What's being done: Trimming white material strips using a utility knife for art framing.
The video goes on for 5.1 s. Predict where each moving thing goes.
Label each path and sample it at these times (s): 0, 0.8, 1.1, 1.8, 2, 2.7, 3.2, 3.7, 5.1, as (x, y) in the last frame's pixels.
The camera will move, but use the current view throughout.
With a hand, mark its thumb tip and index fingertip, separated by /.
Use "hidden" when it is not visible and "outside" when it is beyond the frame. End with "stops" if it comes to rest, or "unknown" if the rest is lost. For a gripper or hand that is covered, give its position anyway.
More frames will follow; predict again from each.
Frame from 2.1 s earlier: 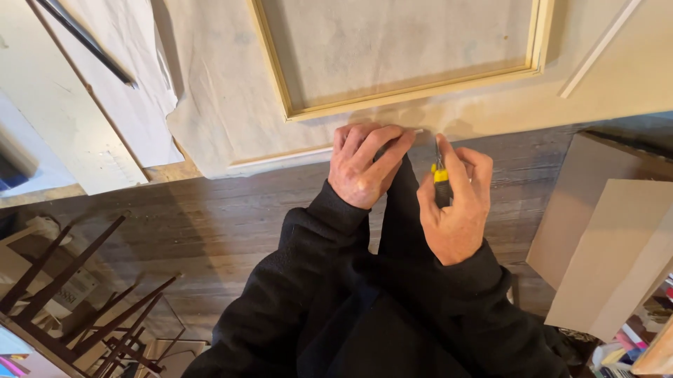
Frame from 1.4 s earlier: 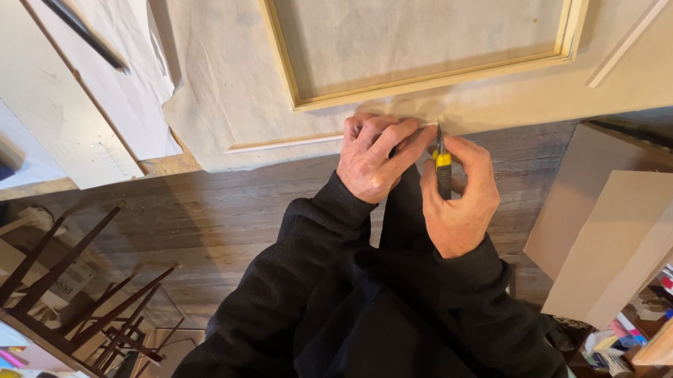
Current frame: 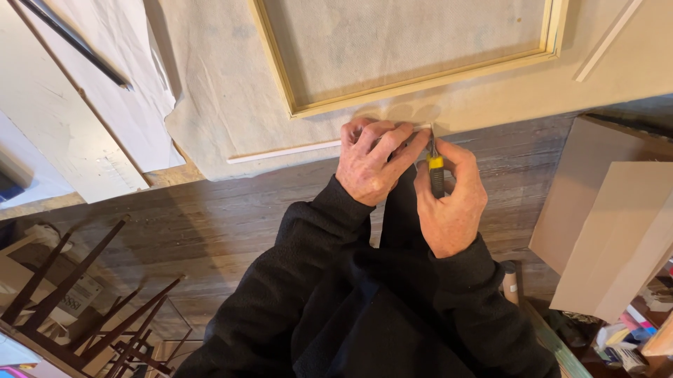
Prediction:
left hand: (399, 142)/(433, 130) (401, 147)/(437, 133) (400, 147)/(435, 133) (418, 134)/(425, 126) (419, 132)/(426, 124) (411, 150)/(430, 134) (403, 157)/(431, 135) (404, 155)/(431, 135) (421, 136)/(424, 128)
right hand: (424, 163)/(438, 144) (427, 165)/(438, 147) (425, 162)/(436, 148) (422, 155)/(429, 152) (421, 158)/(426, 157) (429, 155)/(426, 157) (424, 157)/(424, 157) stops

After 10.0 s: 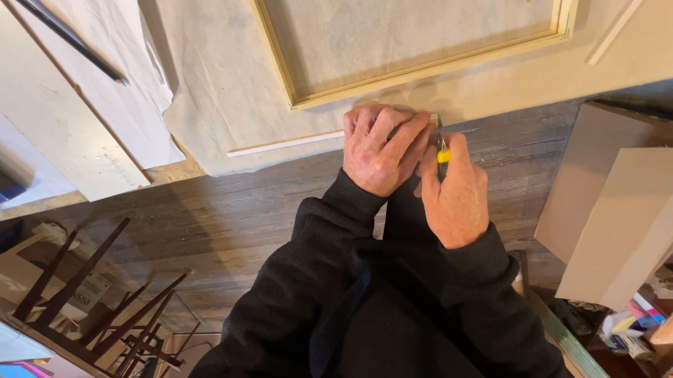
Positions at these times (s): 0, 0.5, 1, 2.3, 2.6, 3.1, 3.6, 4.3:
yellow and black utility knife: (444, 159) (439, 157) (437, 157) (436, 160) (434, 161) (472, 145) (489, 140) hidden
left hand: (430, 120)/(430, 115) (431, 123)/(430, 117) (426, 122)/(430, 117) (423, 124)/(427, 119) (422, 126)/(425, 121) (417, 125)/(422, 117) (386, 132)/(392, 129) (388, 119)/(392, 128)
right hand: (430, 148)/(429, 151) (426, 150)/(428, 148) (423, 148)/(429, 149) (421, 152)/(424, 153) (422, 153)/(424, 155) (441, 130)/(456, 124) (438, 126)/(461, 124) (415, 189)/(422, 167)

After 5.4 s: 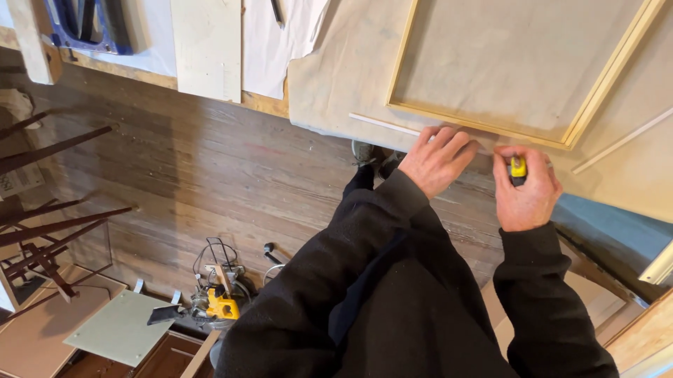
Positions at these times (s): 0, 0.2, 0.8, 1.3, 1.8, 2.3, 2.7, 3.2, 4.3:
yellow and black utility knife: (517, 170) (522, 192) (297, 170) (276, 157) (275, 155) (280, 153) (280, 152) (278, 152) (429, 188)
long thin white strip: (420, 133) (433, 142) stops
tiny white strip offcut: hidden hidden hidden (274, 120) (274, 118) (273, 118) hidden hidden (427, 143)
left hand: (464, 155)/(473, 140) (436, 186)/(450, 166) (265, 168)/(266, 154) (266, 146)/(269, 123) (265, 146)/(269, 120) (261, 145)/(268, 120) (260, 146)/(264, 117) (262, 151)/(263, 118) (400, 175)/(411, 144)
right hand: (498, 157)/(505, 156) (494, 181)/(509, 171) (290, 165)/(294, 135) (274, 154)/(279, 124) (272, 151)/(283, 124) (277, 150)/(282, 121) (275, 150)/(282, 122) (272, 152)/(277, 123) (423, 179)/(444, 150)

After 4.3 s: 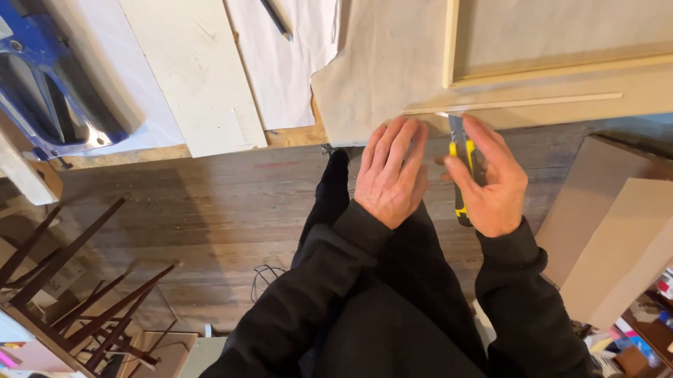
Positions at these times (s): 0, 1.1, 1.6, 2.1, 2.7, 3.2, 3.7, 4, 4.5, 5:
yellow and black utility knife: (462, 166) (468, 152) (466, 152) (464, 152) (464, 151) (466, 150) (479, 160) (462, 181) (290, 185) (274, 183)
long thin white strip: (514, 103) (508, 103) (509, 103) (507, 102) (508, 102) (507, 102) (502, 105) (498, 111) stops
tiny white strip offcut: (443, 114) hidden hidden hidden hidden hidden hidden hidden (264, 148) hidden
left hand: (421, 160)/(427, 123) (423, 148)/(439, 110) (427, 150)/(438, 109) (428, 153)/(436, 108) (427, 154)/(433, 107) (421, 146)/(434, 102) (414, 139)/(438, 107) (407, 160)/(414, 126) (268, 185)/(261, 157) (265, 183)/(255, 149)
right hand: (450, 157)/(466, 118) (448, 149)/(461, 113) (447, 150)/(460, 114) (445, 150)/(458, 114) (445, 149)/(457, 113) (445, 149)/(457, 111) (464, 154)/(482, 119) (451, 173)/(478, 134) (278, 186)/(276, 146) (264, 185)/(256, 148)

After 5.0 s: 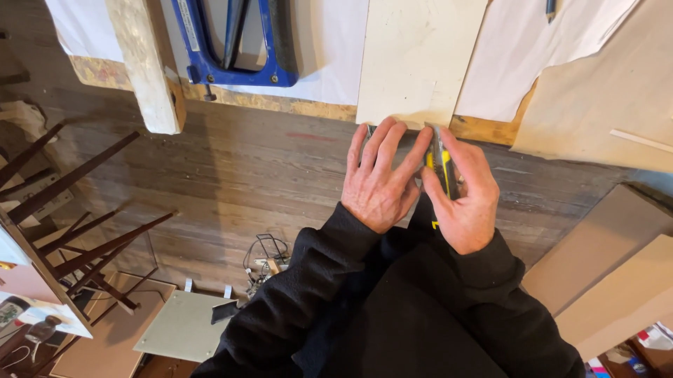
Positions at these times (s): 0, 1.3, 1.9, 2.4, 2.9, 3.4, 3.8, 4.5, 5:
yellow and black utility knife: (442, 171) (441, 168) (445, 169) (442, 167) (447, 167) (446, 171) (444, 172) (474, 187) (656, 245)
tiny white strip offcut: hidden hidden (422, 128) hidden hidden hidden hidden (450, 140) (660, 191)
left hand: (410, 166)/(432, 130) (403, 165)/(420, 124) (406, 162)/(419, 123) (404, 159)/(423, 124) (405, 160)/(424, 126) (407, 163)/(424, 130) (407, 168)/(420, 133) (409, 172)/(416, 138) (589, 220)/(623, 196)
right hand: (419, 170)/(439, 130) (419, 172)/(433, 130) (424, 169)/(439, 130) (422, 168)/(433, 129) (426, 171)/(437, 132) (427, 174)/(436, 137) (425, 177)/(433, 139) (456, 189)/(480, 145) (637, 236)/outside

